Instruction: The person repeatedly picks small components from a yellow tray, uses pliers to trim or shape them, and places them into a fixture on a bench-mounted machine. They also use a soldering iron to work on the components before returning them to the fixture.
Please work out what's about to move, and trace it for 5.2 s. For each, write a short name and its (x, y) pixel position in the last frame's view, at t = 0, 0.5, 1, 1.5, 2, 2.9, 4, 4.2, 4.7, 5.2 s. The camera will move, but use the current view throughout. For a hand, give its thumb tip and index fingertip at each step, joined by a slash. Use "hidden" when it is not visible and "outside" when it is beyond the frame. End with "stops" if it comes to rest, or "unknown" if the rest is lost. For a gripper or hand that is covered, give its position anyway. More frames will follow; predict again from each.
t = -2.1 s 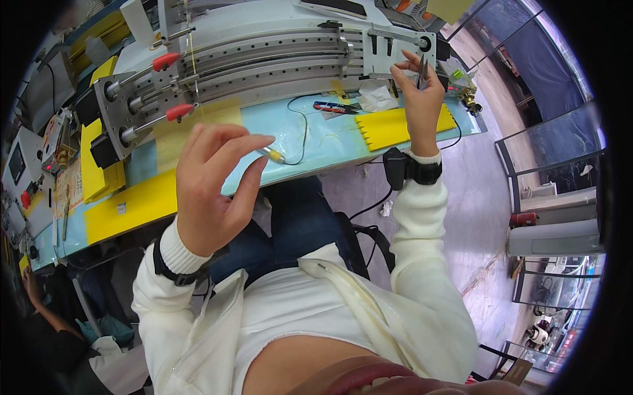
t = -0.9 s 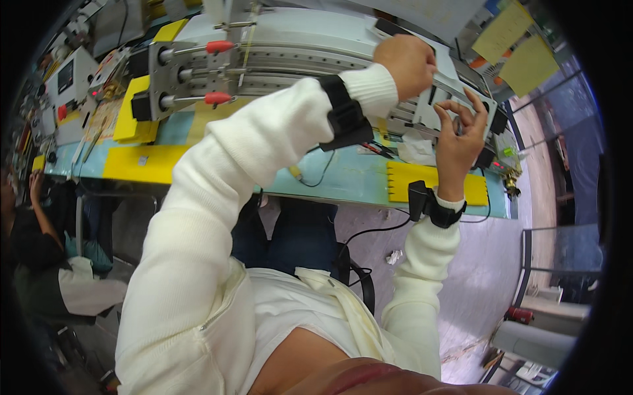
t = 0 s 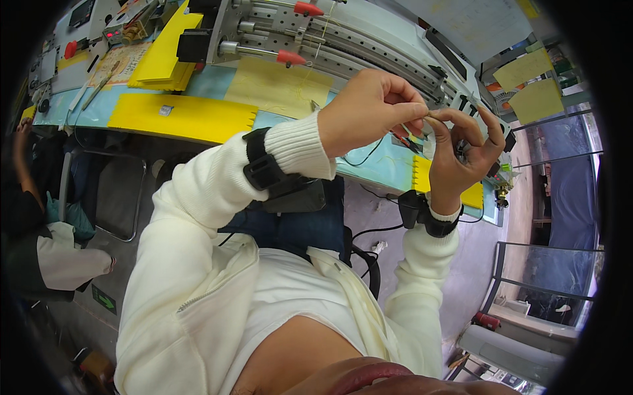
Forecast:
thread snips with blue-grey handles: (461, 150) (426, 119) (368, 23) (251, 152) (230, 132) (250, 137) (447, 203) (450, 201) stops
left hand: (427, 112)/(424, 116) (369, 111)/(366, 111) (309, 102)/(307, 98) (160, 121)/(162, 121) (127, 130)/(126, 131) (125, 134)/(122, 135) (410, 191)/(426, 187) (406, 189)/(425, 186) (410, 195)/(423, 189) (414, 200)/(423, 188)
right hand: (434, 117)/(475, 107) (379, 108)/(410, 52) (347, 29)/(354, 21) (242, 156)/(232, 142) (224, 138)/(219, 118) (235, 136)/(229, 119) (440, 199)/(460, 195) (441, 198)/(462, 192) (441, 200)/(466, 195) (445, 198)/(462, 179)

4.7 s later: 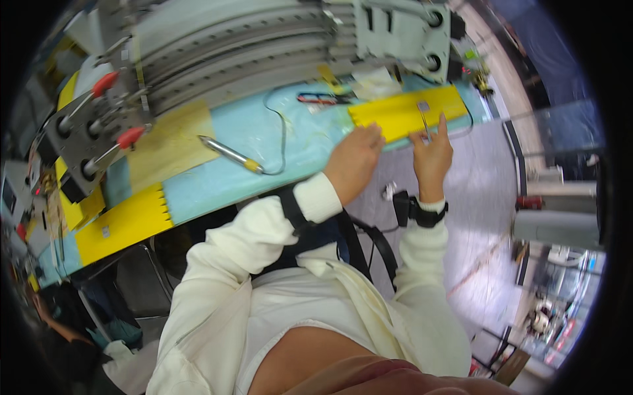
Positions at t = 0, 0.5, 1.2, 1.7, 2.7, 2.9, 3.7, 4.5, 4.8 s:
thread snips with blue-grey handles: (427, 131) (427, 124) (418, 119) (422, 145) (401, 99) (412, 50) (291, 97) (297, 162) (420, 106)
left hand: (369, 155)/(381, 140) (379, 154)/(384, 135) (382, 153)/(384, 135) (385, 155)/(382, 143) (283, 145)/(289, 137) (272, 149)/(278, 143) (161, 155)/(168, 145) (250, 146)/(256, 140) (293, 129)/(289, 117)
right hand: (413, 135)/(440, 114) (417, 129)/(425, 98) (419, 124)/(426, 95) (391, 142)/(405, 113) (368, 101)/(390, 77) (382, 56)/(401, 40) (271, 110)/(259, 87) (291, 143)/(237, 110) (386, 93)/(409, 63)

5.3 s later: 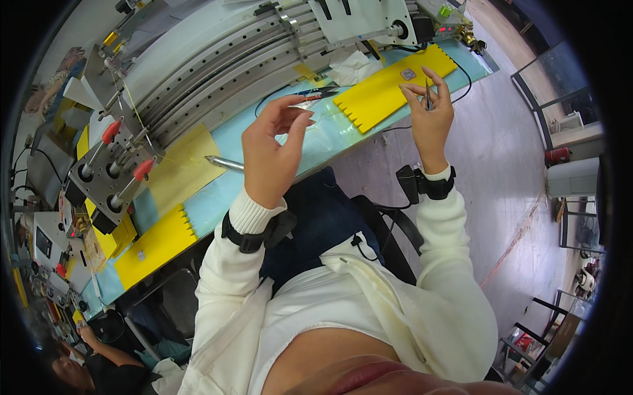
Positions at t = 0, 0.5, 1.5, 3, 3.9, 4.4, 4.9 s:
thread snips with blue-grey handles: (429, 97) (416, 110) (406, 95) (324, 123) (308, 97) (359, 91) (405, 99)
left hand: (310, 119)/(305, 105) (357, 134)/(368, 117) (367, 123)/(366, 116) (260, 125)/(269, 122) (258, 129)/(261, 122) (307, 109)/(308, 104) (299, 23)/(297, 21)
right hand: (404, 88)/(418, 70) (406, 107)/(419, 87) (375, 107)/(380, 76) (288, 124)/(281, 68) (268, 130)/(275, 73) (318, 114)/(329, 64) (370, 97)/(387, 64)

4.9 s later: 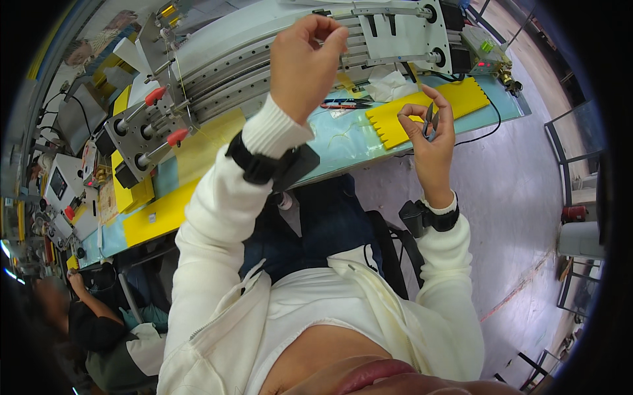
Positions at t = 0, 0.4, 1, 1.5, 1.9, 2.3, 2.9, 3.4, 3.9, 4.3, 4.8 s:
thread snips with blue-grey handles: (431, 123) (438, 138) (438, 146) (435, 148) (434, 148) (435, 147) (431, 147) (428, 147) (425, 150) (429, 149) (358, 116)
left hand: (346, 36)/(344, 33) (340, 24)/(335, 30) (338, 27)/(335, 30) (338, 30)/(338, 30) (346, 29)/(343, 32) (342, 8)/(345, 7) (332, 10)/(336, 9) (341, 29)/(343, 31) (341, 31)/(343, 32) (301, 52)/(298, 54) (162, 100)/(163, 101)
right hand: (399, 115)/(421, 87) (412, 129)/(432, 105) (411, 140)/(431, 118) (409, 141)/(428, 119) (408, 142)/(427, 119) (409, 142)/(428, 120) (403, 141)/(422, 117) (399, 143)/(417, 120) (397, 145)/(415, 122) (398, 144)/(418, 119) (324, 115)/(338, 71)

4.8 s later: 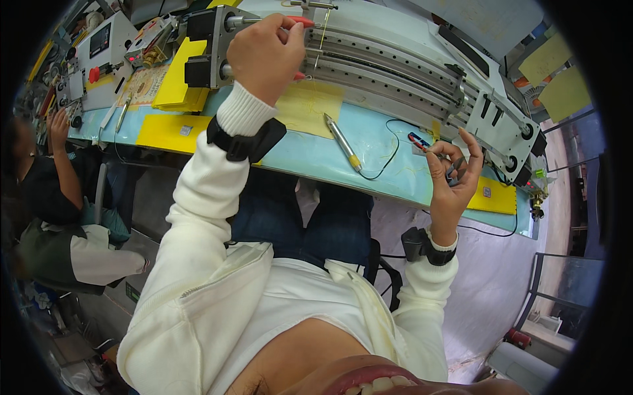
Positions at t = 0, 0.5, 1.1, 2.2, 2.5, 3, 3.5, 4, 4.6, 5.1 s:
thread snips with blue-grey handles: (453, 174) (504, 158) (517, 149) (376, 37) (355, 30) (366, 20) (417, 85) (379, 129) (368, 75) (397, 103)
left hand: (301, 30)/(297, 33) (377, 83)/(369, 81) (331, 54)/(325, 49) (353, 132)/(339, 141) (332, 92)/(326, 105) (339, 38)/(331, 41) (296, 29)/(286, 33) (296, 96)/(291, 89) (327, 115)/(332, 129) (284, 90)/(280, 89)
right hand: (429, 154)/(460, 131) (488, 139)/(507, 124) (502, 130)/(523, 127) (341, 42)/(345, 52) (323, 28)/(318, 34) (352, 33)/(363, 31) (383, 73)/(386, 70) (350, 123)/(353, 116) (336, 75)/(345, 76) (367, 91)/(374, 87)

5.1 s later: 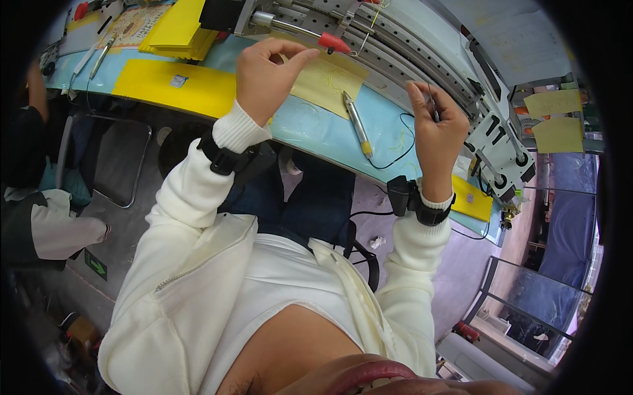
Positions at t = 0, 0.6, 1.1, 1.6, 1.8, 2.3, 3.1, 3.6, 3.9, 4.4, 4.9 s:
thread snips with blue-grey handles: (433, 107) (431, 182) (420, 181) (398, 159) (377, 132) (383, 132) (403, 127) (408, 116) (400, 101) (396, 86) (380, 101)
silver soldering pen with yellow end: (357, 124) (357, 124) (357, 124) (357, 124) (355, 117) (368, 122) (378, 121) (381, 112) (383, 99) (375, 87) (364, 104)
left hand: (315, 57)/(308, 54) (203, 70)/(211, 92) (141, 128)/(135, 127) (264, 92)/(262, 84) (306, 101)/(303, 92) (305, 106)/(304, 100) (319, 71)/(320, 61) (317, 68)/(318, 55) (337, 64)/(332, 55) (345, 82)/(344, 80) (347, 63)/(346, 60)
right hand: (409, 86)/(414, 84) (408, 162)/(410, 159) (394, 166)/(396, 164) (379, 147)/(368, 146) (359, 125)/(368, 121) (361, 117)/(367, 119) (382, 110)/(369, 109) (389, 94)/(370, 93) (361, 86)/(361, 85) (354, 66)/(358, 57) (340, 94)/(339, 84)

